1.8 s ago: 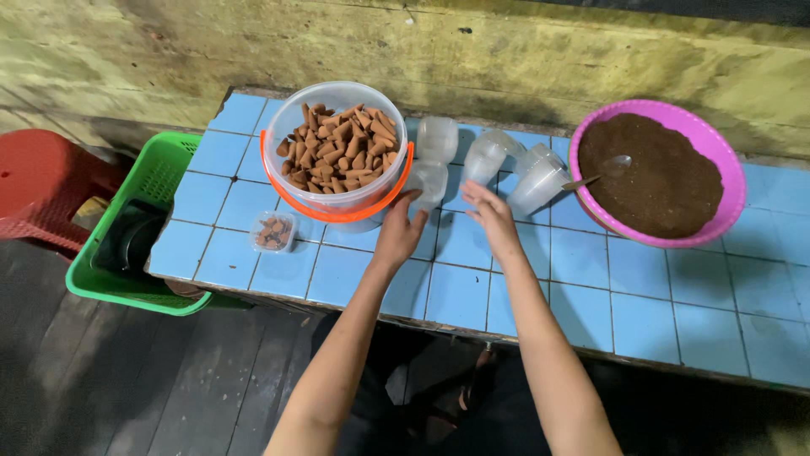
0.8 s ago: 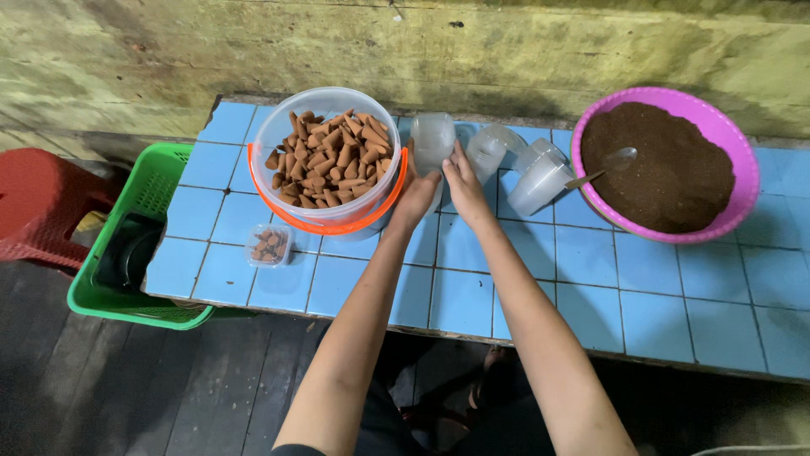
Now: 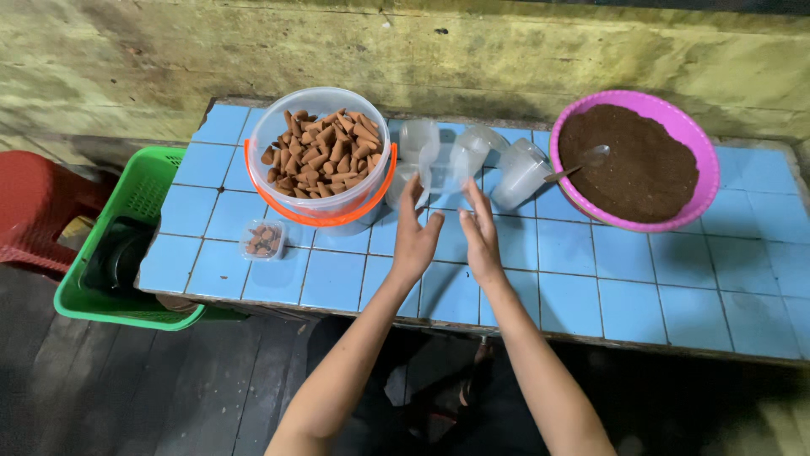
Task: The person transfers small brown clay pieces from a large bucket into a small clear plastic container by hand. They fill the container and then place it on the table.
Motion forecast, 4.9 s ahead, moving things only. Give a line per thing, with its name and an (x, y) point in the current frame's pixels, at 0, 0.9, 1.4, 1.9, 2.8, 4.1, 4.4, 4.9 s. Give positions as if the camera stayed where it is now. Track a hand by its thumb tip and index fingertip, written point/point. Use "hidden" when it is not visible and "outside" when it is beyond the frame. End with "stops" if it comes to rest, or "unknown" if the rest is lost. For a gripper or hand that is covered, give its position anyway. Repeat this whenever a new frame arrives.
small clear plastic container: (443, 179) (438, 262) stops
brown clay cone: hidden hidden hidden hidden hidden hidden (350, 153) (364, 165)
left hand: (441, 215)/(417, 174) (419, 296)/(404, 264) (394, 290)/(395, 304) (353, 255)/(368, 272) (315, 176)/(307, 172) (303, 167)/(289, 163) (316, 172)/(300, 161) (308, 169)/(303, 165)
right hand: (463, 210)/(472, 179) (453, 292)/(452, 267) (481, 280)/(467, 286) (452, 220)/(441, 231) (345, 152)/(330, 139) (336, 155)/(330, 147) (337, 156)/(332, 146) (377, 168)/(374, 156)

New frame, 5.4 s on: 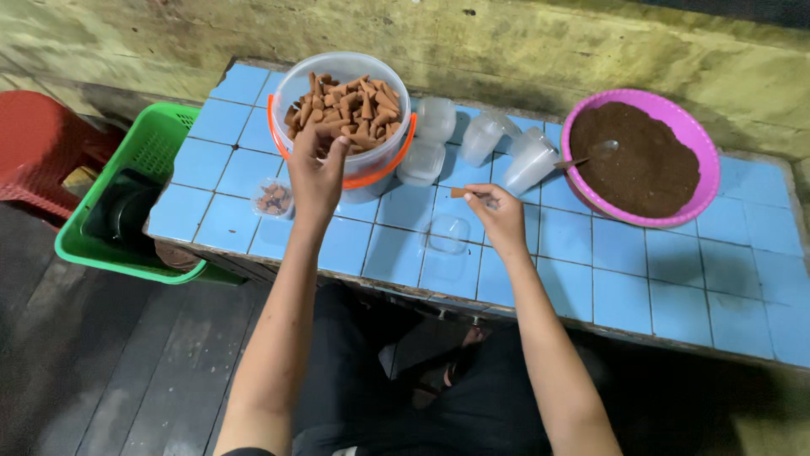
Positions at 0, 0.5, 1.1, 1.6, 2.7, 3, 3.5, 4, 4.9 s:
brown clay cone: (458, 193) (446, 230) (447, 233) (443, 234) hidden hidden (442, 233) stops
brown clay cone: (325, 143) (426, 225) hidden hidden (431, 232) stops
left hand: (346, 139)/(343, 138) (419, 225)/(419, 220) (428, 225)/(425, 226) (430, 231)/(428, 226) (429, 226)/(430, 222) (430, 225)/(432, 224) (420, 223)/(426, 224) (419, 226)/(413, 238) (383, 192)/(381, 213)
right hand: (465, 195)/(466, 186) (453, 233)/(448, 222) (452, 232)/(449, 226) (450, 237)/(448, 230) (447, 231)/(446, 227) (446, 228)/(445, 225) (463, 223)/(460, 217) (497, 223)/(492, 234) (478, 175)/(468, 175)

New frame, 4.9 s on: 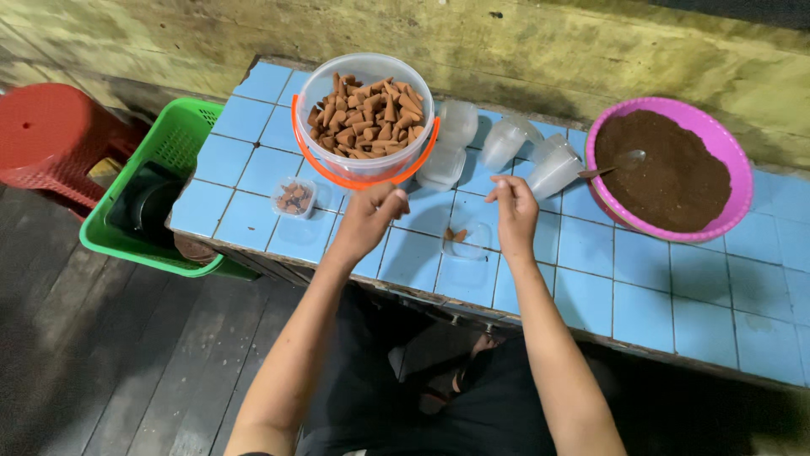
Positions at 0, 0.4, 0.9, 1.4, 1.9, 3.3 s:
brown clay cone: hidden hidden hidden hidden (388, 132) (497, 176)
left hand: (407, 193)/(404, 214) (339, 126)/(337, 125) (353, 142)/(348, 142) (357, 149)/(349, 145) (356, 143)/(351, 136) (363, 128)/(368, 132)
right hand: (502, 179)/(492, 179) (435, 143)/(418, 133) (402, 130)/(391, 133) (389, 138)/(387, 137) (389, 134)/(383, 127) (508, 177)/(516, 166)

